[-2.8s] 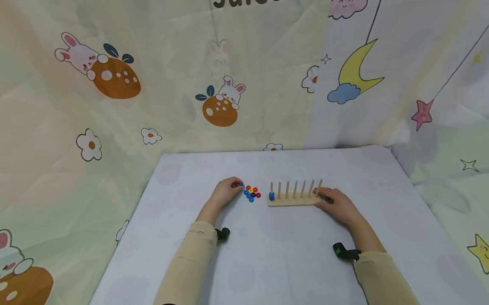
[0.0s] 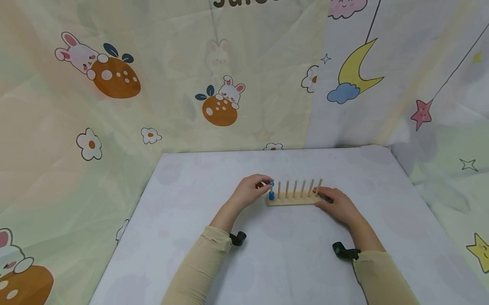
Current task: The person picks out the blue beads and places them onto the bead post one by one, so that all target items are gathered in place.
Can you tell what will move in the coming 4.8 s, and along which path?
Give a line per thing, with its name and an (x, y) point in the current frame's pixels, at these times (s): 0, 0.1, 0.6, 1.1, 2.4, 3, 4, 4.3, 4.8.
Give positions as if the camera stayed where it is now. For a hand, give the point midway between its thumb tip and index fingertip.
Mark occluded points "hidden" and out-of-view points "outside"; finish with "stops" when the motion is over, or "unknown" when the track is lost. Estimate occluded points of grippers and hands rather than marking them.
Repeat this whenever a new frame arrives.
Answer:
left hand: (274, 185) (274, 185) (274, 188) (274, 192) (251, 188) (246, 191) (248, 191) (248, 190) (249, 186)

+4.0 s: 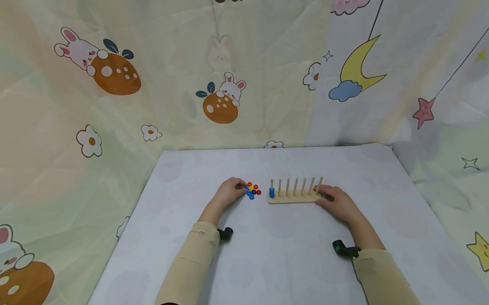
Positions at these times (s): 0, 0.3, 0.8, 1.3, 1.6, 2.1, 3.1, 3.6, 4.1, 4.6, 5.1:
blue bead: (247, 189) (247, 187) (247, 181) (257, 177) (264, 176) (271, 178) (272, 181) (272, 183) stops
left hand: (248, 189) (248, 188) (250, 184) (260, 179) (267, 177) (273, 179) (275, 183) (275, 185) (274, 187) (273, 189) (260, 191)

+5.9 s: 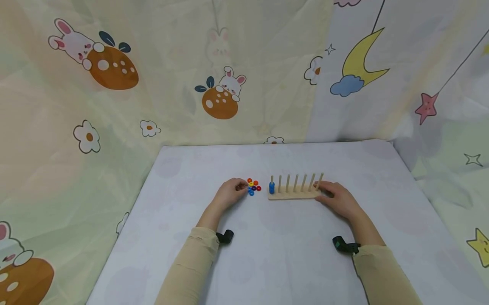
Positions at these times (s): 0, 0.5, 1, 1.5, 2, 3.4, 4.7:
blue bead: (250, 190) (250, 190) (250, 189) (250, 188) (249, 183) (268, 173) (272, 178)
left hand: (250, 188) (251, 189) (251, 190) (251, 189) (251, 184) (270, 174) (275, 180)

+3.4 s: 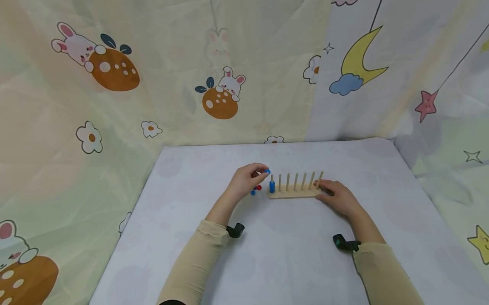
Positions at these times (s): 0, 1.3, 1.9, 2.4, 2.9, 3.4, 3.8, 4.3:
blue bead: (267, 172) (272, 177) stops
left hand: (270, 173) (275, 179) (274, 181) (265, 185) (257, 190) stops

